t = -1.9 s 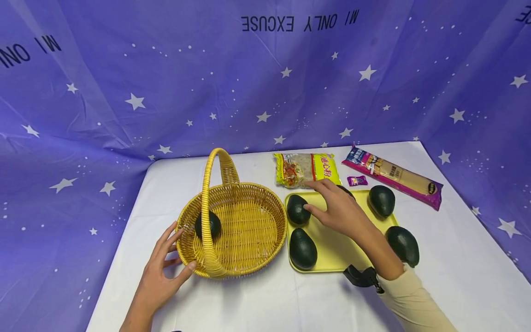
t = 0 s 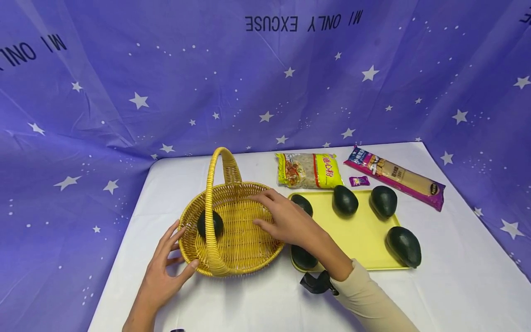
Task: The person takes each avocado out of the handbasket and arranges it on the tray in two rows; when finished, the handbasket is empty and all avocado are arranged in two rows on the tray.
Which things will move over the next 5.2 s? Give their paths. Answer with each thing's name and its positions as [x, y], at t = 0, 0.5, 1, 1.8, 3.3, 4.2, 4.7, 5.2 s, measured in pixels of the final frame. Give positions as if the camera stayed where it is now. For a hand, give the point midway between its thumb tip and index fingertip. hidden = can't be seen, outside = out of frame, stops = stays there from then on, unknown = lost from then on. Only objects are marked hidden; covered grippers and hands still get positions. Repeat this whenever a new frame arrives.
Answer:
dark green avocado: [211, 226] [211, 226] [211, 226] [211, 226] [211, 233] [214, 231] [222, 228] [232, 223]
right hand: [248, 211] [232, 218] [221, 225] [208, 230] [198, 243] [204, 238] [213, 234] [221, 231]

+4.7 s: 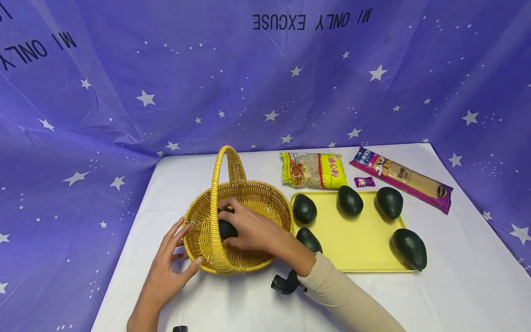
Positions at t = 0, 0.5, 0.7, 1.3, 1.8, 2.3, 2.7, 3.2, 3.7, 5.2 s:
dark green avocado: [227, 227] [236, 222] [239, 221] [248, 217] [260, 212] [275, 209] [284, 210] [295, 210] [305, 212] [327, 220]
right hand: [217, 232] [225, 229] [228, 229] [237, 225] [250, 220] [266, 217] [275, 217] [285, 217] [296, 219] [318, 228]

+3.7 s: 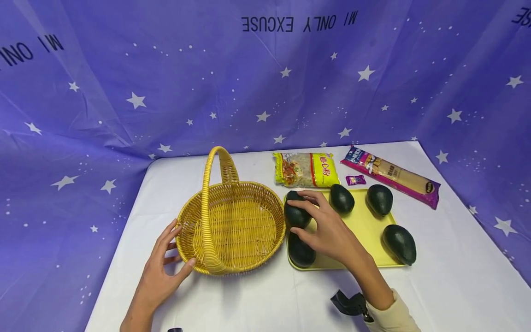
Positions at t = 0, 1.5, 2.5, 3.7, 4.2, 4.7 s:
dark green avocado: [297, 210] [319, 218] [333, 228] [347, 237] stops
right hand: [288, 217] [310, 226] [326, 235] [339, 245] stops

